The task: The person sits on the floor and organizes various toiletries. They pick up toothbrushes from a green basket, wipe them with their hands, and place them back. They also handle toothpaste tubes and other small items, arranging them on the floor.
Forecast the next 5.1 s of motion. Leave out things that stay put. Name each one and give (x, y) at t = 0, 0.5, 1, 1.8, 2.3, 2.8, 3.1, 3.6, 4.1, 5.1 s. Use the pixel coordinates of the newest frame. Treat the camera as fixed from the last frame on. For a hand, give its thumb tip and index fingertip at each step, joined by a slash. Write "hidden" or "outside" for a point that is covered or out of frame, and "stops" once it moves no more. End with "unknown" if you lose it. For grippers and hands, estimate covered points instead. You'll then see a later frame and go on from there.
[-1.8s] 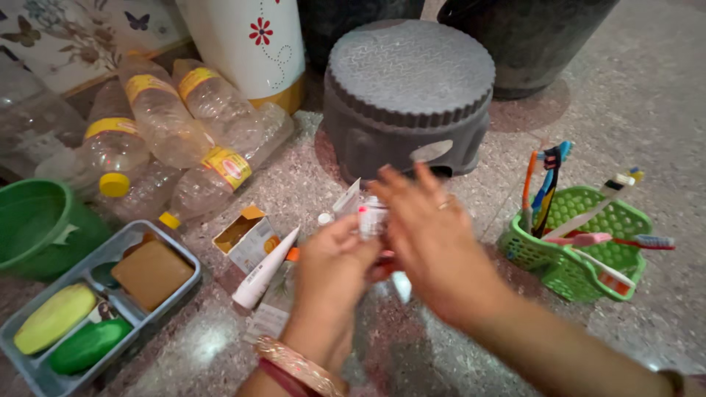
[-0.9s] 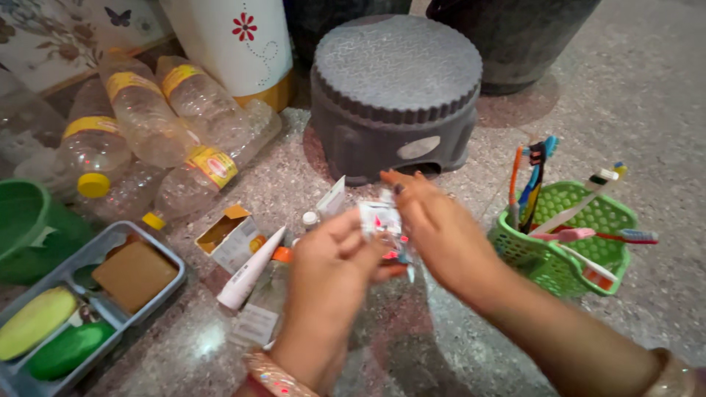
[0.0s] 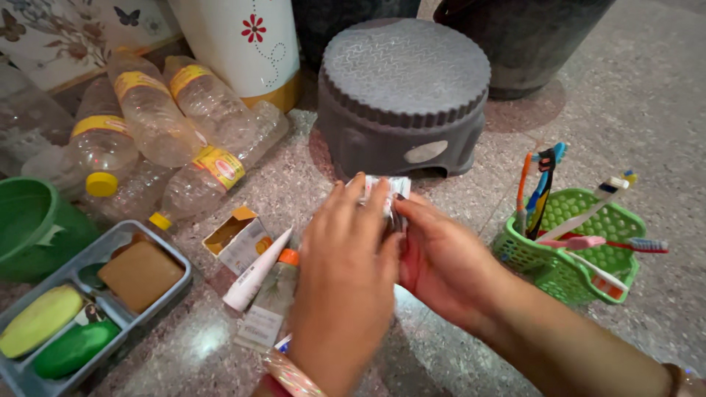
small silver foil sachet: (388, 198) hidden hidden (363, 204) (423, 216) hidden hidden hidden (382, 221) (398, 224)
left hand: (395, 238)/(381, 180) (383, 223)/(368, 164) (411, 229)/(401, 188) (361, 197)/(356, 170) (433, 238)/(416, 184) (432, 244)/(409, 167) (389, 212)/(362, 143) (381, 206)/(348, 139) (371, 212)/(375, 209) (433, 233)/(384, 147)
right hand: (398, 196)/(369, 189) (391, 218)/(350, 216) (388, 226)/(355, 227) (387, 193)/(367, 190) (423, 175)/(384, 174) (379, 210)/(321, 207) (371, 225)/(327, 226) (371, 213)/(332, 219) (398, 196)/(362, 178) (417, 182)/(360, 180)

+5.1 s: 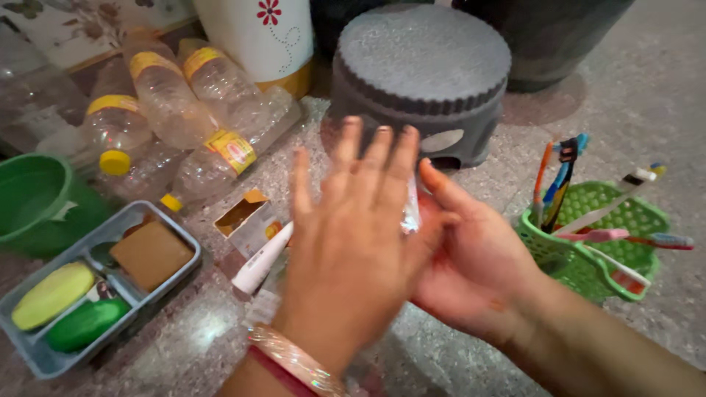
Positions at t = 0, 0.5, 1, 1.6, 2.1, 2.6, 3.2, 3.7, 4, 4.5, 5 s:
small silver foil sachet: (411, 210) (473, 197) hidden hidden hidden hidden hidden hidden hidden hidden hidden
green plastic basket: (588, 243) (588, 243) (588, 243) (588, 243) (588, 243) (588, 243) (584, 199) (569, 219) (567, 223) (541, 241) (530, 243)
bunch of assorted toothbrushes: (580, 219) (580, 219) (580, 219) (580, 219) (641, 190) (596, 188) (512, 193) (469, 224) (538, 210) (644, 200) (644, 200)
blue toothbrush: (557, 183) (557, 183) (557, 183) (557, 183) (587, 175) hidden hidden hidden hidden (384, 242) (384, 242)
left hand: (449, 219)/(403, 129) (311, 163)/(285, 104) (294, 192)/(282, 156) (521, 232)/(508, 161) (664, 228)/(618, 130) (556, 167)/(544, 158) (453, 219)/(423, 167) (415, 232)/(412, 204) (448, 232)/(442, 193) (378, 257)/(376, 251) (379, 280)/(360, 277)
right hand: (433, 167)/(375, 163) (473, 166)/(456, 155) (419, 211)/(410, 205) (657, 185)/(647, 175) (634, 197)/(609, 197) (620, 193)/(603, 164) (646, 177)/(615, 161) (630, 192)/(595, 176) (628, 196)/(592, 182) (590, 210)/(581, 201) (571, 219)/(577, 210)

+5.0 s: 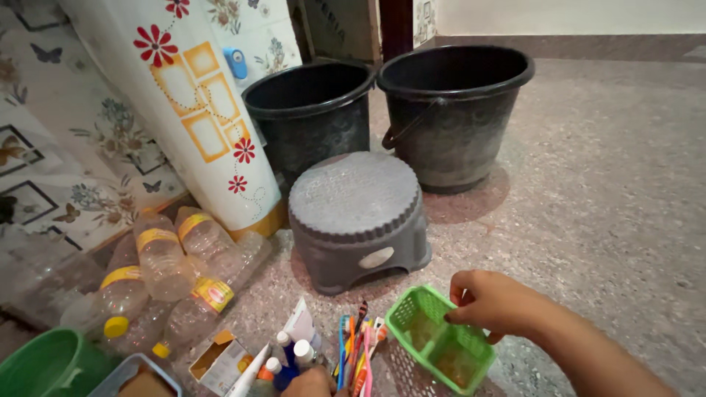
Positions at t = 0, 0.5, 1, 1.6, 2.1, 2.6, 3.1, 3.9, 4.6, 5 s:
green plastic basket: (438, 342) (450, 352) (462, 354) (451, 354) (448, 355) (446, 351) (441, 350) (439, 347) stops
blue toothbrush: (342, 351) (363, 328) (416, 334) (403, 329) (400, 332) (404, 335) (423, 349) (440, 364) (453, 376) (434, 366)
left hand: (343, 394)/(327, 393) (397, 344)/(389, 328) (426, 346)/(416, 327) (415, 333)/(410, 318) (414, 334)/(406, 320) (412, 329)/(407, 324) (441, 358)/(435, 340) (442, 369)/(449, 354) (450, 381)/(462, 364) (446, 366)/(445, 352)
right hand: (450, 319)/(460, 309) (457, 331)/(463, 319) (475, 333)/(453, 316) (460, 324)/(444, 320) (459, 330)/(441, 324) (461, 328)/(444, 322) (459, 332)/(459, 325) (464, 332)/(460, 325) stops

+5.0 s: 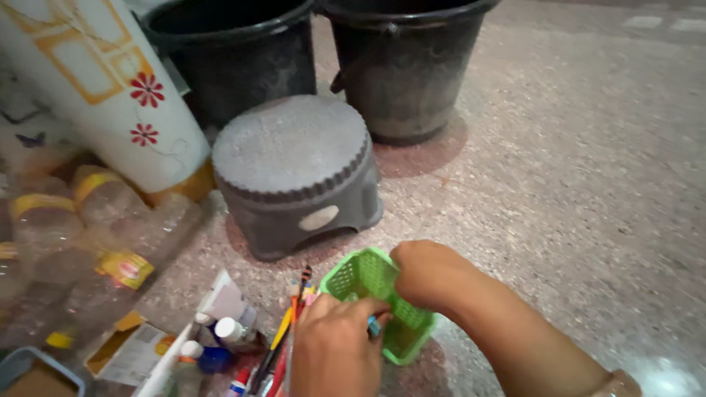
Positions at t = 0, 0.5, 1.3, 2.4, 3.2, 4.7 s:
green plastic basket: (381, 303) (381, 307) (373, 295) (376, 296) (385, 204) (410, 267)
blue toothbrush: (374, 328) (372, 325) (369, 326) (379, 322) (284, 249) (299, 291)
left hand: (386, 327)/(385, 313) (383, 328)/(385, 310) (361, 341)/(375, 301) (382, 329)/(390, 303) (278, 268)/(276, 237) (304, 287)/(319, 268)
right hand: (411, 287)/(405, 282) (408, 284)/(401, 279) (400, 274)/(398, 268) (408, 274)/(405, 267) (426, 192)/(414, 194) (423, 223)/(420, 206)

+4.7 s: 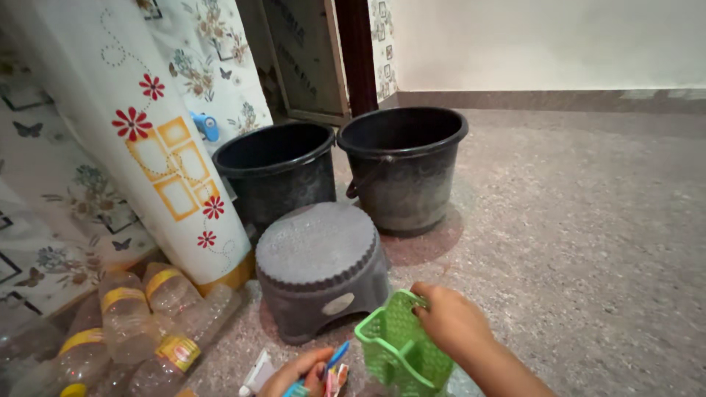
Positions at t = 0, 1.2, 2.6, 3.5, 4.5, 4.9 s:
green plastic basket: (406, 347) (413, 382) stops
blue toothbrush: (320, 371) outside (222, 387) (266, 395) outside (197, 396)
left hand: (324, 367)/(337, 350) outside (214, 380)/(219, 392) outside (218, 393)/(222, 394) (208, 390)/(212, 394)
right hand: (418, 311)/(416, 296) outside outside outside outside outside

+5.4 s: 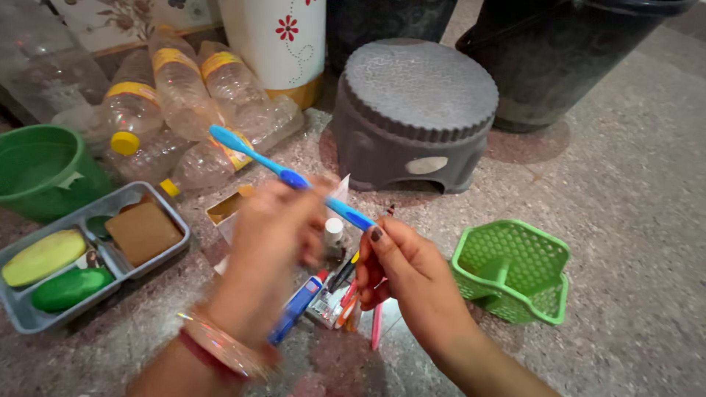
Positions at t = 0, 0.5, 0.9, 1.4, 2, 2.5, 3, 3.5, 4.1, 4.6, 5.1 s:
blue toothbrush: (293, 179) (301, 182) (332, 185) (294, 172) (357, 196) (381, 182) (365, 184) (343, 213) (344, 224) (262, 152) (310, 176)
left hand: (328, 195)/(328, 203) (297, 163)/(301, 174) (335, 185)/(341, 176) (296, 167)/(298, 167) (336, 178)/(318, 176) (367, 190)/(324, 114) (407, 242)/(400, 165) (334, 171)/(296, 100) (326, 199)/(305, 151) (225, 139)/(188, 92) (278, 159)/(252, 108)
right hand: (376, 234)/(363, 259) (385, 232)/(375, 257) (364, 258)/(380, 173) (389, 249)/(448, 173) (375, 244)/(362, 228) (400, 218)/(372, 212) (402, 218)/(382, 231) (379, 228)/(364, 236) (369, 243)/(347, 242) (379, 238)/(381, 237) (399, 221)/(384, 231)

